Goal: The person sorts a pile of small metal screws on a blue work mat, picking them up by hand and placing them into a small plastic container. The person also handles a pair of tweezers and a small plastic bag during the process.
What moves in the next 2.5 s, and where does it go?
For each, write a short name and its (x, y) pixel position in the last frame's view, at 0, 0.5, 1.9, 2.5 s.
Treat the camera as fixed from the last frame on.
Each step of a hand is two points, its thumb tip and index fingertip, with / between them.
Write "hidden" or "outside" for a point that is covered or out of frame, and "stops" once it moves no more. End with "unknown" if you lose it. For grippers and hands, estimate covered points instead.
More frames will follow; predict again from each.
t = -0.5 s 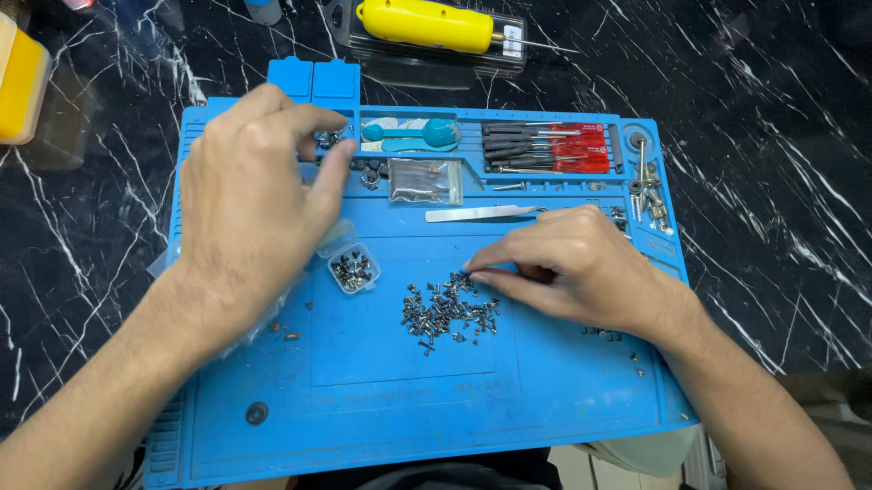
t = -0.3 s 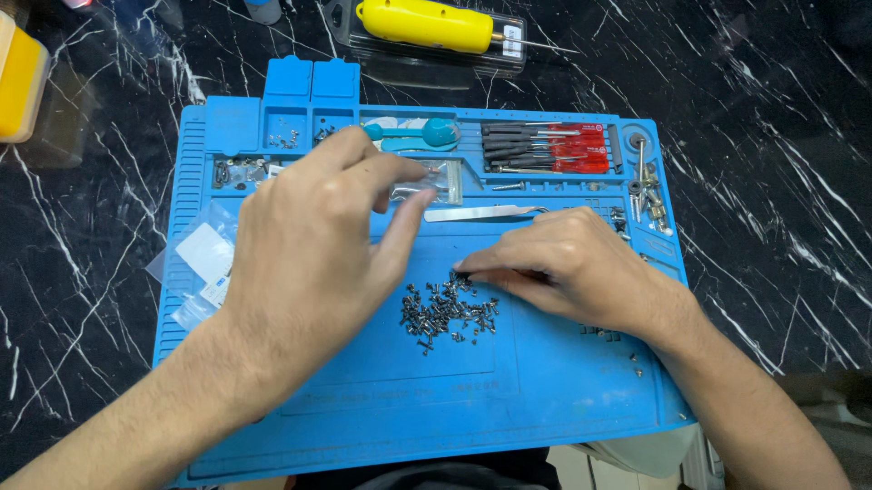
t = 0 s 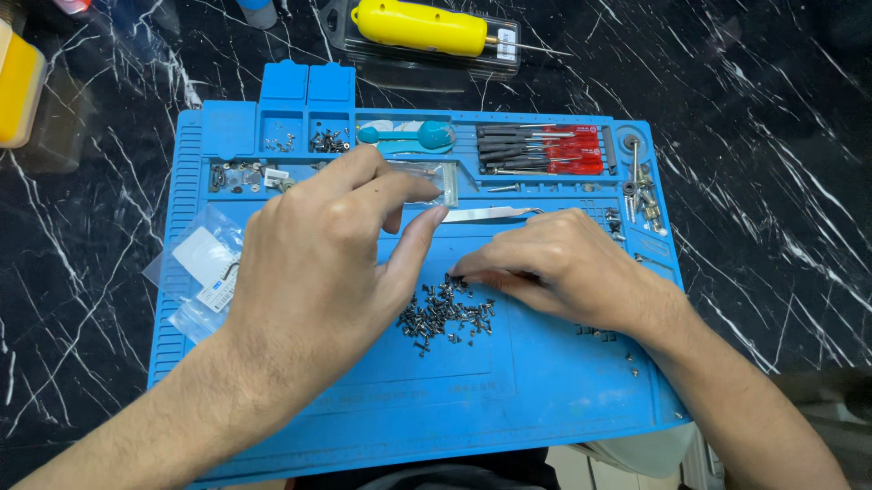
small dark metal screw: (455, 278) (463, 268) (473, 225) (334, 122)
left hand: (435, 212)/(429, 199) (453, 249)/(450, 227) (467, 221)/(474, 214) (325, 122)/(324, 118)
right hand: (473, 281)/(453, 273) (472, 270)/(469, 264) (502, 241)/(489, 229) (495, 247)/(478, 231)

